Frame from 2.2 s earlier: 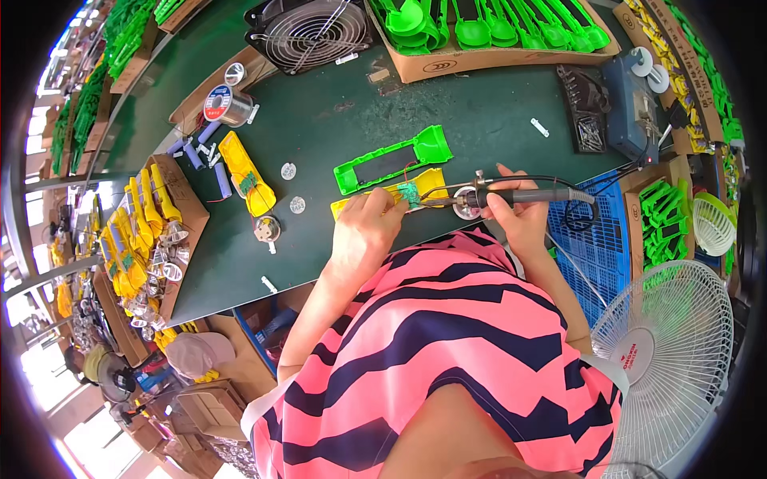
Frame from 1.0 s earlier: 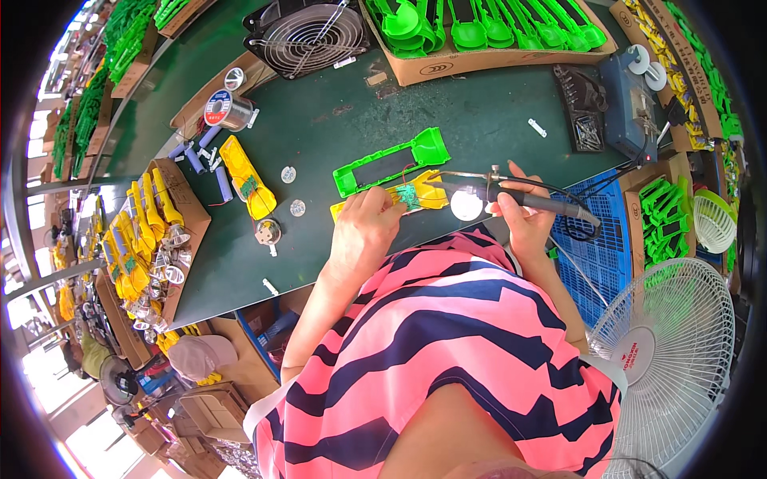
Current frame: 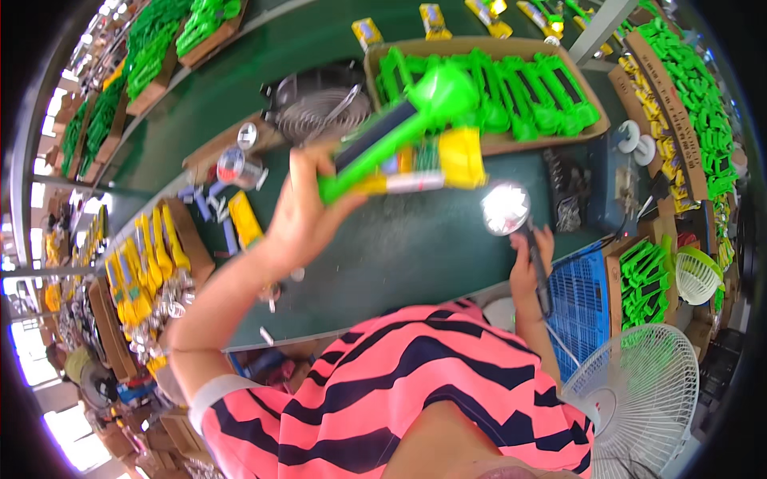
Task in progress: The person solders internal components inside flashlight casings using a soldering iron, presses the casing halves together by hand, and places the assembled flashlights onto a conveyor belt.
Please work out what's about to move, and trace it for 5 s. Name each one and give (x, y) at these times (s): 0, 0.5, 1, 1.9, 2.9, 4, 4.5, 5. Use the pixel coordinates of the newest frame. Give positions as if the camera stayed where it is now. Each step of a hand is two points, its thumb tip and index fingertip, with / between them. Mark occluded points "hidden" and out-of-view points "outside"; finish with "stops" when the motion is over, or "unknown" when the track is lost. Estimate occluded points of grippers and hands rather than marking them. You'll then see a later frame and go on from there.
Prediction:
soldering iron: (533, 254) (522, 263) (575, 202) (591, 102) (451, 267) (419, 286) (435, 269) (429, 267)
green flashlight casing half: (389, 132) (392, 1) hidden hidden hidden hidden hidden hidden
yellow casing half with circuit board: (413, 165) (409, 13) (411, 7) hidden hidden hidden hidden hidden
green flashlight casing half: (566, 91) (566, 91) (566, 91) (549, 86) (460, 245) stops
yellow casing half with circuit board: (434, 22) (434, 22) outside (384, 317) (380, 299) (370, 291) (378, 282) (378, 281)
left hand: (360, 195)/(329, 168) (410, 36)/(392, 16) outside (402, 293)/(399, 282) (348, 309)/(351, 286) (324, 338)/(326, 334) (311, 272)/(312, 267) (333, 268)/(330, 263)
right hand: (524, 241)/(529, 231) (511, 257)/(519, 253) (570, 194)/(568, 182) (554, 112)/(552, 86) (444, 285)/(453, 264) (420, 297)/(416, 280) (431, 275)/(426, 257) (427, 278)/(424, 257)

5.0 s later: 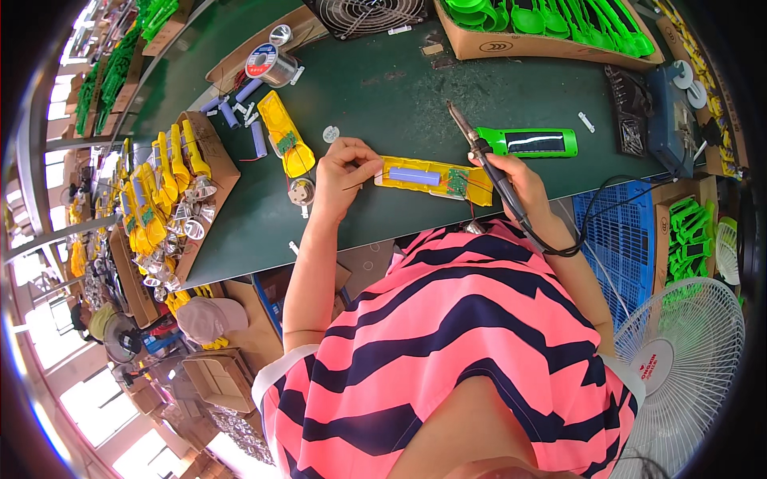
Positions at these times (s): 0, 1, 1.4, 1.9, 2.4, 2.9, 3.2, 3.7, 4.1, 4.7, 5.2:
soldering iron: (491, 168) (558, 147) (562, 143) (537, 174) (540, 161) (542, 186) (530, 167) (521, 166) (547, 184) (541, 184) (537, 183)
green flashlight casing half: (527, 143) (513, 137) (534, 127) (488, 122) (474, 146) (474, 163) (469, 163) (466, 163) (476, 164) stops
left hand: (380, 166)/(378, 160) (478, 202)/(482, 195) (513, 142)/(521, 113) (481, 208)/(492, 198) (433, 152)/(430, 144) (426, 151)/(428, 149) (428, 153)/(428, 154) (426, 151)/(428, 153) (426, 151)/(428, 155) (422, 151)/(425, 153) (462, 201)/(472, 193)
right hand: (489, 181)/(486, 156) (564, 154)/(557, 129) (560, 149)/(567, 128) (517, 183)/(536, 155) (531, 159)/(539, 138) (520, 184)/(532, 171) (511, 164)/(511, 157) (504, 164)/(504, 157) (533, 182)/(540, 166) (516, 202)/(537, 170) (516, 199)/(537, 165)

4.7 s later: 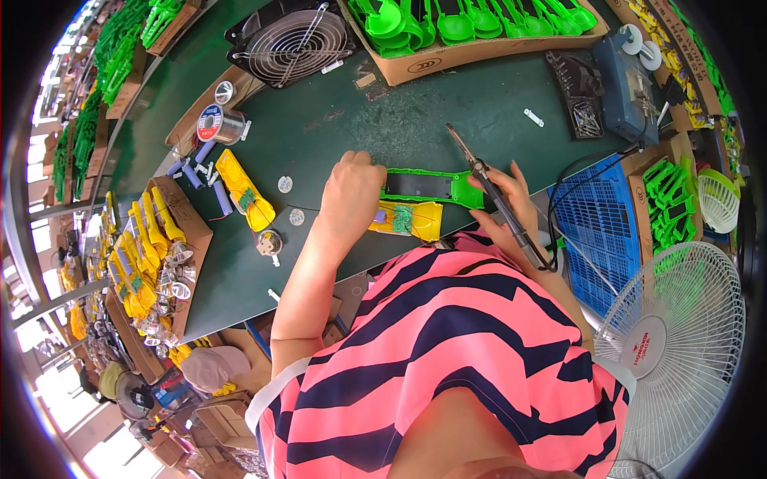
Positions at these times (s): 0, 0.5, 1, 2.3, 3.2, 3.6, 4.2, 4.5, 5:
soldering iron: (495, 192) (491, 191) (515, 196) (484, 212) (506, 219) (508, 210) (513, 209) (520, 211) (515, 217)
green flashlight casing half: (427, 187) (424, 185) (398, 155) stops
yellow casing half with circuit board: (391, 218) (391, 218) (391, 218) (391, 218) (404, 190) stops
left hand: (373, 182)/(377, 184) (419, 224)/(427, 215) (407, 189)/(411, 188) unknown
right hand: (474, 213)/(488, 179) (474, 210)/(486, 175) (484, 199)/(489, 178) (460, 224)/(473, 191) (482, 220)/(487, 203) (485, 211)/(493, 193) (490, 210)/(497, 195) (499, 209)/(507, 197) (490, 213)/(496, 202)

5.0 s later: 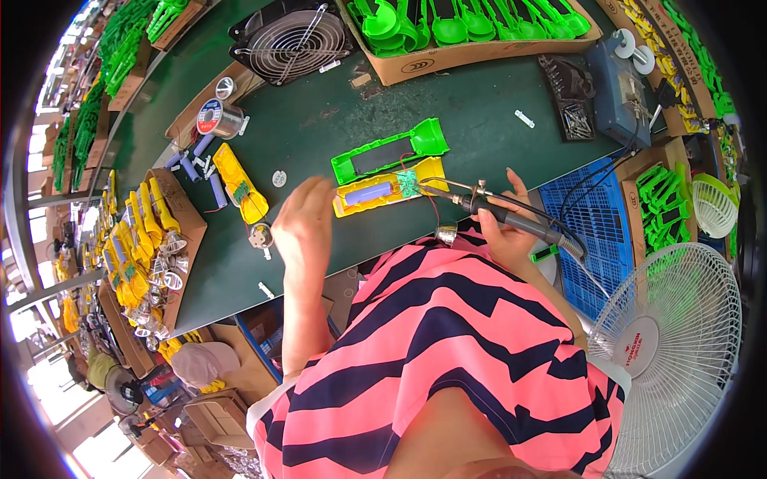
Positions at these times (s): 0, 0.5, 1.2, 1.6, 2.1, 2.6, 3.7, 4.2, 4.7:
soldering iron: (503, 214) (503, 214) (493, 213) (503, 199) (495, 190) (515, 189) (606, 81) (574, 32) (551, 77)
green flashlight casing half: (388, 152) (388, 152) (388, 152) (388, 152) (388, 152) (388, 152) (294, 18) (248, 11) (238, 10)
yellow casing half with circuit board: (389, 188) (388, 187) (388, 187) (388, 188) (388, 187) (388, 188) (329, 35) (262, 9) (251, 7)
green flashlight casing half: (561, 14) (561, 14) (561, 14) (561, 14) (561, 14) (561, 14) (561, 14) (545, 1) (547, 2)
left hand: (337, 197)/(334, 192) (396, 211)/(402, 194) (395, 212)/(402, 193) (395, 205)/(403, 193) (395, 206)/(403, 193) (397, 213)/(402, 195) (285, 89)/(257, 64) (266, 38)/(240, 36) (225, 189)/(230, 167)
right hand: (478, 211)/(484, 199) (478, 211)/(483, 201) (470, 210)/(476, 200) (481, 200)/(489, 188) (475, 193)/(481, 182) (498, 190)/(503, 176) (580, 57)/(583, 45) (561, 42)/(562, 4) (580, 29)/(577, 0)

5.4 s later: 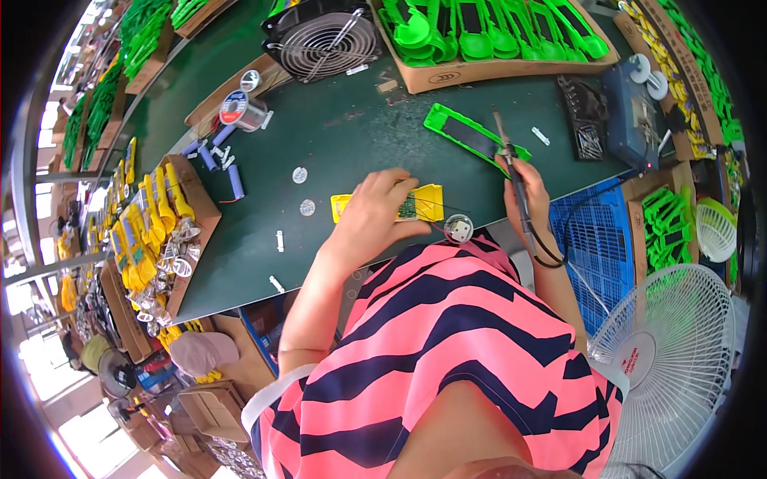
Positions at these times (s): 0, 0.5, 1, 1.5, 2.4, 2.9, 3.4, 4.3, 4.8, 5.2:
soldering iron: (515, 180) (507, 179) (483, 204) (480, 178) (482, 178) (497, 192) (498, 192) (508, 175) (503, 172) (513, 193)
green flashlight casing half: (475, 137) (461, 132) (432, 184) (422, 184) (420, 184) (423, 182) (424, 182) (406, 169) stops
left hand: (418, 220)/(415, 191) (417, 226)/(416, 222) (400, 189)/(405, 186) (380, 185)/(381, 183) (381, 186)/(383, 186) (379, 188)/(380, 188) (403, 226)/(419, 215) (412, 189)/(417, 189) unknown
right hand: (509, 179)/(507, 161) (497, 179)/(503, 158) (473, 208)/(472, 191) (464, 179)/(464, 173) (466, 180)/(466, 172) (476, 207)/(489, 176) (474, 211)/(489, 173) (493, 180)/(494, 168) (485, 177)/(485, 170) (485, 198)/(490, 184)

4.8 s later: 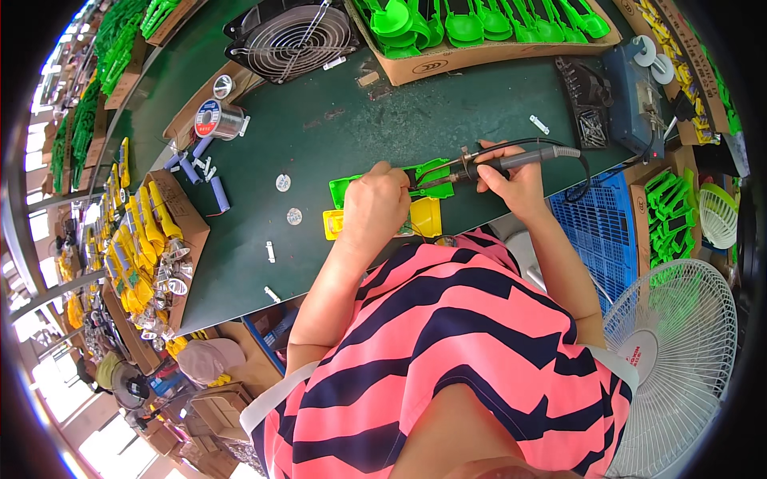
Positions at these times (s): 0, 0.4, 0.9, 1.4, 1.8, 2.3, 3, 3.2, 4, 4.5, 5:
soldering iron: (497, 164) (509, 189) (449, 196) (466, 178) (466, 179) (462, 178) (473, 187) (498, 221) (505, 218) (520, 216) (519, 220)
yellow casing half with circuit board: (382, 220) (382, 220) (388, 216) (395, 193) stops
purple cylindrical battery: (221, 194) (221, 194) (221, 194) (222, 203) (366, 203) (381, 199) hidden hidden hidden hidden (375, 199)
right hand: (478, 171)/(478, 163) (479, 195)/(483, 180) (438, 233)/(443, 180) (448, 205)/(448, 152) (449, 206)/(454, 152) (448, 202)/(452, 151) (451, 208)/(464, 170) (474, 226)/(482, 209) (481, 217)/(488, 206) (500, 212)/(507, 201) (495, 214)/(501, 205)

